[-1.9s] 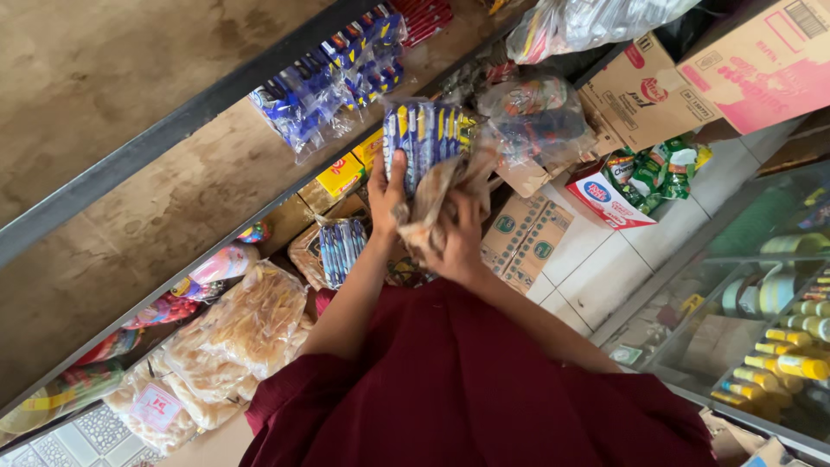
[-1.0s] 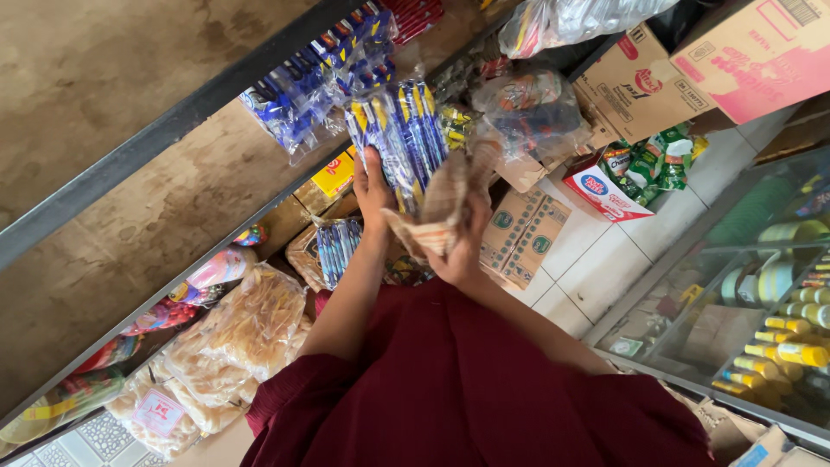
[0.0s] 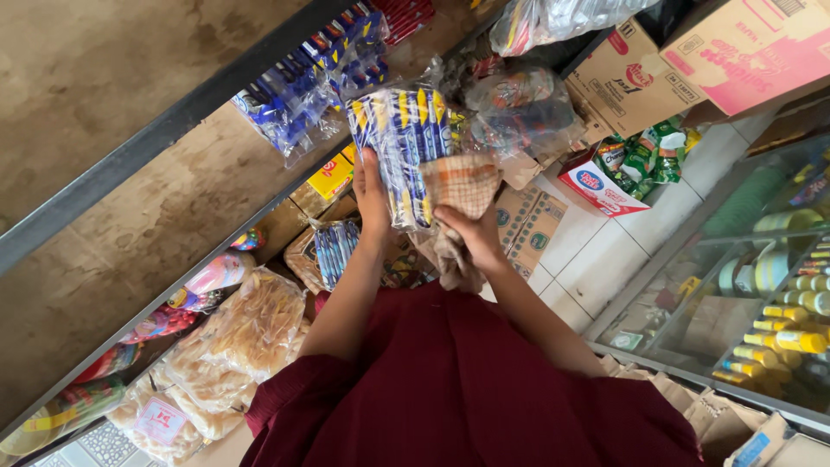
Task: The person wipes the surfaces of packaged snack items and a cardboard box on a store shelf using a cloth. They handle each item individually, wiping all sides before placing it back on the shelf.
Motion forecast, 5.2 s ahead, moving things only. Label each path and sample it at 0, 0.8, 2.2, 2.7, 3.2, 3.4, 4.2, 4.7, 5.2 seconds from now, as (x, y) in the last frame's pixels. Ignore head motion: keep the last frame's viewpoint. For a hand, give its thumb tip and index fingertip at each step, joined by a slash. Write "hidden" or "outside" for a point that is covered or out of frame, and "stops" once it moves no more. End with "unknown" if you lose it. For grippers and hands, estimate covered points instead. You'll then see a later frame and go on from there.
blue Goriorio cookie multipack: (403, 156) (410, 140) (427, 175) (383, 155) (416, 157) (453, 195) (404, 167) (444, 175) (436, 169)
beige checkered cloth: (459, 201) (444, 195) (493, 187) (446, 186) (498, 152) (495, 141) (466, 196) (506, 159) (493, 154)
left hand: (364, 153)/(378, 138) (406, 162)/(403, 146) (417, 191)/(415, 169) (372, 174)/(376, 163) (393, 167)/(401, 148) (425, 186)/(444, 168) (386, 162)/(371, 139) (457, 196)/(430, 125) (442, 179)/(412, 127)
right hand: (439, 210)/(446, 189) (415, 255)/(426, 220) (489, 154)/(490, 143) (411, 212)/(449, 174) (498, 146)/(496, 138) (488, 124)/(474, 136) (455, 199)/(454, 187) (494, 159)/(488, 159) (476, 164)/(472, 145)

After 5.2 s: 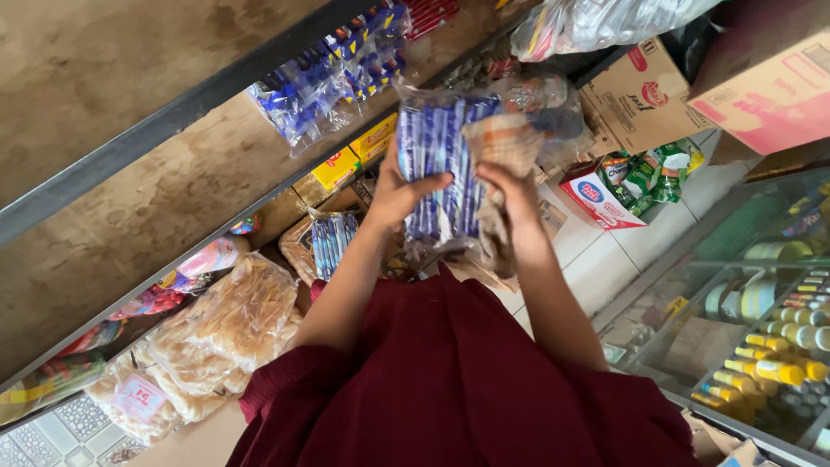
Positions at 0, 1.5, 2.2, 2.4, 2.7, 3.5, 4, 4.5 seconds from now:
blue Goriorio cookie multipack: (444, 171) (351, 115) (408, 139) (422, 148) (431, 147) (406, 126) (424, 187) (379, 135)
beige checkered cloth: (503, 162) (470, 215) (482, 160) (501, 147) (572, 110) (453, 169) (472, 112) (440, 174)
left hand: (449, 183)/(423, 126) (360, 122)/(310, 117) (405, 146)/(386, 141) (417, 142)/(407, 133) (409, 144)/(389, 127) (382, 140)/(370, 117) (420, 158)/(413, 135) (347, 130)/(341, 106)
right hand: (485, 171)/(482, 150) (501, 192)/(491, 184) (483, 163)/(508, 144) (505, 145)/(521, 136) (570, 112)/(600, 100) (421, 224)/(428, 194) (440, 135)/(459, 97) (435, 178)/(450, 154)

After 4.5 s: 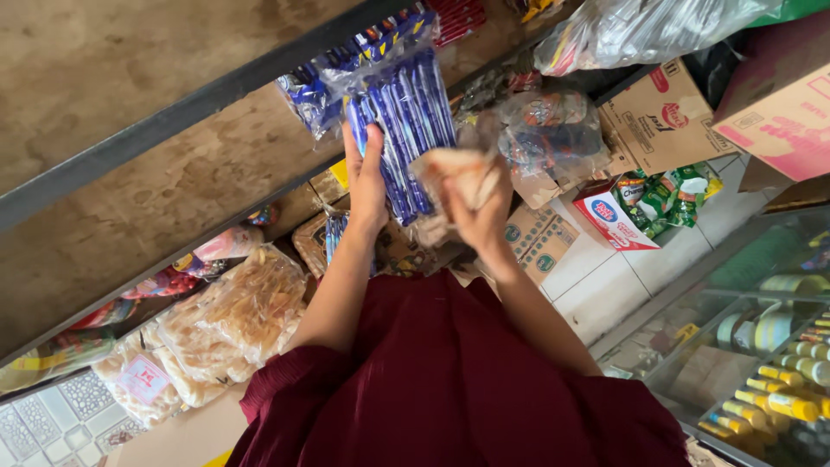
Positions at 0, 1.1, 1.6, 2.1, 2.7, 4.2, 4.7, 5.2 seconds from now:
blue Goriorio cookie multipack: (399, 136) (466, 201) (415, 148) (374, 126) (323, 89) (321, 77) stops
beige checkered cloth: (456, 179) (531, 120) (444, 210) (424, 228) (379, 126) (441, 235) (436, 256) (457, 242)
blue Goriorio cookie multipack: (338, 239) (338, 239) (338, 239) (338, 239) (338, 239) (354, 248) (356, 253) (386, 225)
left hand: (369, 128)/(365, 106) (468, 209)/(464, 176) (403, 168)/(442, 169) (347, 138)/(386, 126) (308, 88)/(282, 80) (363, 247)/(327, 233) (361, 256)/(334, 252) (390, 225)/(382, 212)
right hand: (451, 182)/(467, 160) (517, 126)/(529, 124) (416, 229)/(432, 199) (450, 182)/(436, 172) (380, 98)/(401, 83) (454, 209)/(460, 202) (448, 232)/(458, 227) (465, 220)/(475, 214)

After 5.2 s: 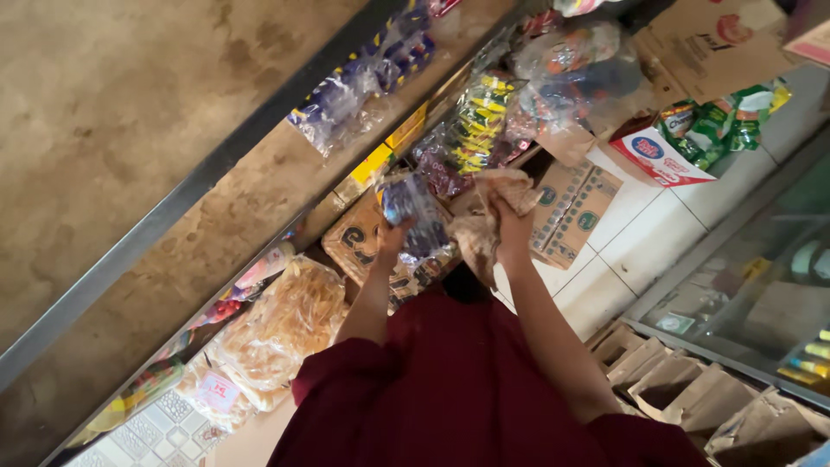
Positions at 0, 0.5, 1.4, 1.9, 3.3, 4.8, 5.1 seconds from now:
beige checkered cloth: (490, 218) (508, 196) (529, 195) (539, 136) (505, 183) (496, 196) (524, 162)
blue Goriorio cookie multipack: (414, 218) (463, 179) (485, 163) (486, 182) (474, 161) (471, 142) (482, 174)
left hand: (417, 211)/(406, 198) (450, 181)/(435, 163) (461, 154)/(459, 140) (469, 160)/(471, 141) (454, 146)/(430, 115) (461, 153)/(450, 124) (478, 167)/(463, 142)
right hand: (496, 194)/(505, 185) (466, 215)/(474, 191) (475, 230)/(477, 203) (495, 163)/(496, 133) (492, 192)/(495, 172) (465, 220)/(487, 178) (474, 197)/(502, 166)

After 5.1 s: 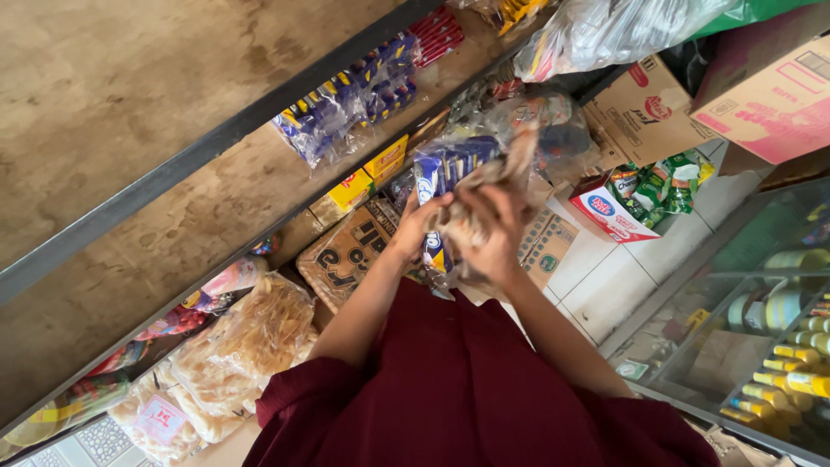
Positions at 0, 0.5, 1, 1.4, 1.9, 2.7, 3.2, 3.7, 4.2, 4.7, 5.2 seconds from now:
beige checkered cloth: (486, 192) (479, 171) (472, 221) (477, 182) (472, 223) (479, 214) (471, 238) (508, 218) (440, 207) (464, 217) (486, 171)
blue Goriorio cookie multipack: (449, 195) (431, 214) (426, 194) (445, 235) (419, 196) (426, 199) (414, 195) (424, 180) (410, 212) (436, 224) (446, 214)
left hand: (447, 196)/(437, 178) (424, 191)/(451, 185) (394, 184)/(430, 182) (425, 199)/(457, 206) (382, 184)/(418, 182) (416, 182)/(412, 169) (404, 175)/(403, 164) (423, 186)/(405, 156) (430, 222)/(431, 190) (446, 247)/(447, 218) (445, 214)/(438, 182)
right hand: (442, 221)/(467, 193) (435, 210)/(448, 175) (450, 229)/(464, 204) (446, 196)/(468, 163) (432, 243)/(448, 212) (464, 215)/(469, 200) (463, 252)/(468, 217) (533, 201)/(525, 186) (429, 217)/(445, 174) (449, 171)/(452, 167) (516, 152)/(477, 147)

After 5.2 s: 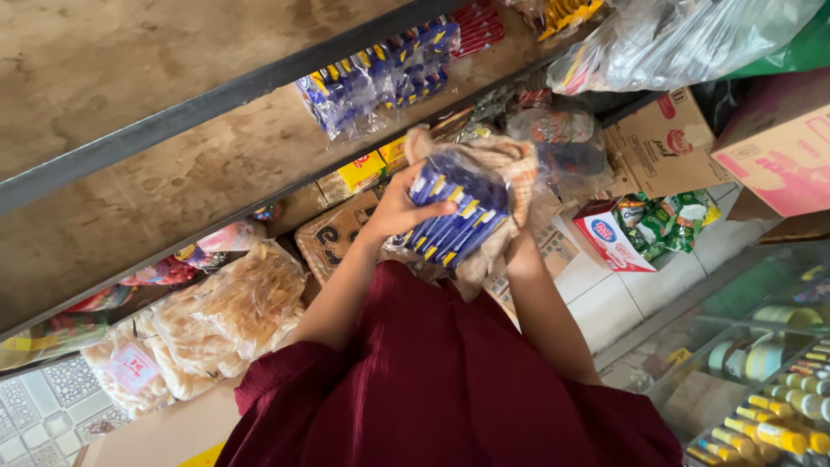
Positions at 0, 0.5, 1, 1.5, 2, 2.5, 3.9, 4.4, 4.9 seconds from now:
beige checkered cloth: (499, 175) (455, 252) (490, 128) (462, 167) (465, 176) (466, 161) (487, 165) (475, 192) (503, 191)
blue Goriorio cookie multipack: (454, 210) (428, 173) (446, 187) (424, 175) (427, 178) (439, 210) (444, 198) (448, 157) (450, 171)
left hand: (453, 209)/(452, 177) (410, 145)/(382, 129) (438, 187)/(465, 193) (398, 167)/(447, 191) (402, 173)/(443, 178) (418, 176)/(454, 185) (442, 192)/(438, 177) (440, 159)/(475, 175) (458, 175)/(477, 182)
right hand: (533, 161)/(495, 150) (486, 213)/(461, 195) (471, 136)/(491, 115) (422, 210)/(436, 190) (429, 209)/(436, 189) (430, 178)/(443, 163) (477, 164)/(484, 151) (453, 201)/(468, 186) (503, 183)/(521, 169)

